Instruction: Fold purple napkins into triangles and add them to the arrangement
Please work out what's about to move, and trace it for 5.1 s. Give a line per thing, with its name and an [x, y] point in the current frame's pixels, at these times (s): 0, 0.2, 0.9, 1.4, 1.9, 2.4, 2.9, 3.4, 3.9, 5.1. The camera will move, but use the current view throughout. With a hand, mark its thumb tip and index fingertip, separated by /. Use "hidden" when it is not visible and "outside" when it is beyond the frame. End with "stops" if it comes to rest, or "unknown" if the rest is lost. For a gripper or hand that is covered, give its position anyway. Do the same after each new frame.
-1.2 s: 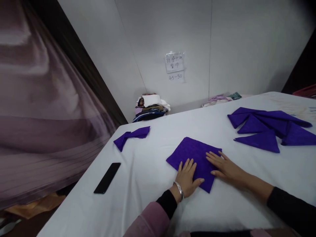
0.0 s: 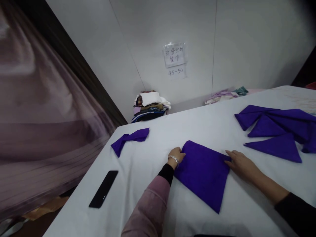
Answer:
purple cloth napkin: [202, 170] [202, 171] [198, 161] [200, 164] [206, 174] [206, 172] [206, 169] [206, 169] [200, 161] [199, 163]
left hand: [184, 154]/[182, 153] [182, 156]/[180, 156] [175, 167]/[177, 169] [186, 176]/[180, 171] [191, 157]/[191, 151] [209, 151]/[210, 142] [209, 151]/[208, 142] [199, 142]/[200, 140] [191, 139]/[191, 141] [179, 168]/[174, 161]
right hand: [226, 160]/[224, 153] [225, 160]/[223, 160] [182, 138]/[180, 132] [208, 173]/[203, 162] [204, 154]/[202, 143] [208, 156]/[205, 145] [222, 181]/[218, 164] [244, 182]/[235, 172] [233, 170]/[229, 169] [232, 188]/[218, 177]

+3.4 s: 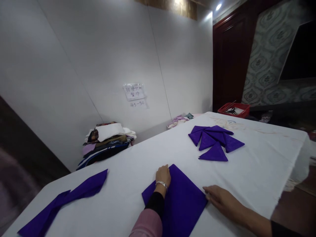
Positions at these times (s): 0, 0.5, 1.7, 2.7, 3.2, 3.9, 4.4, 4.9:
purple cloth napkin: [177, 198] [171, 192] [170, 195] [171, 197] stops
left hand: [168, 169]/[169, 167] [160, 169]/[160, 171] [151, 214]/[145, 207] [142, 226]/[142, 215] [165, 221]/[150, 206] stops
right hand: [208, 197]/[200, 190] [199, 188]/[196, 188] [202, 209]/[189, 204] [192, 211]/[179, 201] [149, 219]/[142, 207] [147, 198]/[144, 187] [150, 174]/[149, 172] [150, 176]/[151, 177]

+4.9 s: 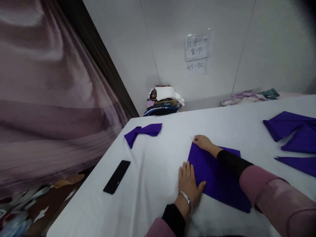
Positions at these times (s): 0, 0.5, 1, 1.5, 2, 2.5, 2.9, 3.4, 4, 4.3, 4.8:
right hand: [194, 142]/[195, 142] [196, 139]/[196, 141] [190, 149]/[190, 140] [194, 141]/[193, 135] [193, 166]/[187, 156] [227, 149]/[221, 143] [260, 191]/[244, 181] [258, 197]/[243, 185] [256, 206]/[241, 194] [255, 205]/[241, 194] [246, 194]/[232, 179]

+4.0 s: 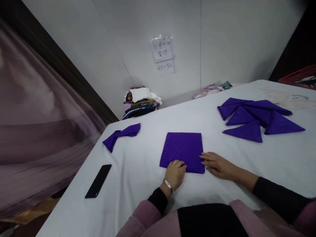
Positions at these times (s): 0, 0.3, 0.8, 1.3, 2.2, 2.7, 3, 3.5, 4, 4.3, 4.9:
left hand: [185, 170]/[188, 167] [187, 173]/[189, 168] [183, 166]/[186, 165] [181, 164]/[180, 159] [165, 162]/[162, 155] [164, 165]/[161, 158] [162, 167]/[160, 159] [160, 168]/[160, 161] [160, 171]/[161, 165] [162, 170]/[162, 168] [161, 167]/[161, 165]
right hand: [209, 169]/[200, 164] [209, 168]/[200, 164] [204, 163]/[194, 155] [193, 153]/[192, 155] [182, 139]/[182, 140] [181, 139]/[181, 138] stops

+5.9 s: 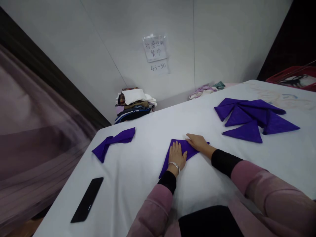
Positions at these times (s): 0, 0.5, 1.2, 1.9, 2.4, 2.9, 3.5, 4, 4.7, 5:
right hand: [187, 139]/[186, 135] [199, 135]/[198, 132] [207, 144]/[206, 144] [211, 143]/[209, 146] [183, 158]/[179, 147] [197, 150]/[194, 139] [177, 157]/[174, 144] [178, 155]/[174, 145] [179, 156]/[175, 146] [180, 158]/[174, 148]

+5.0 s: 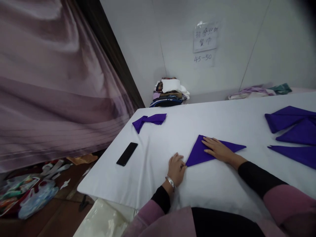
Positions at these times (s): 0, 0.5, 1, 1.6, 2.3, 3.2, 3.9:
purple cloth napkin: [207, 149] [209, 154] [209, 155] [208, 156] [210, 156] [217, 154] [216, 152]
left hand: [184, 167]/[186, 167] [191, 163]/[194, 162] [197, 149]/[202, 145] [193, 152]/[202, 147] [194, 152]/[202, 148] [198, 155]/[199, 152] [201, 149]/[197, 154]
right hand: [205, 151]/[200, 141] [208, 159]/[201, 147] [208, 159]/[201, 146] [209, 161]/[200, 146] [215, 180]/[202, 168] [224, 155]/[220, 153] [227, 144]/[226, 140]

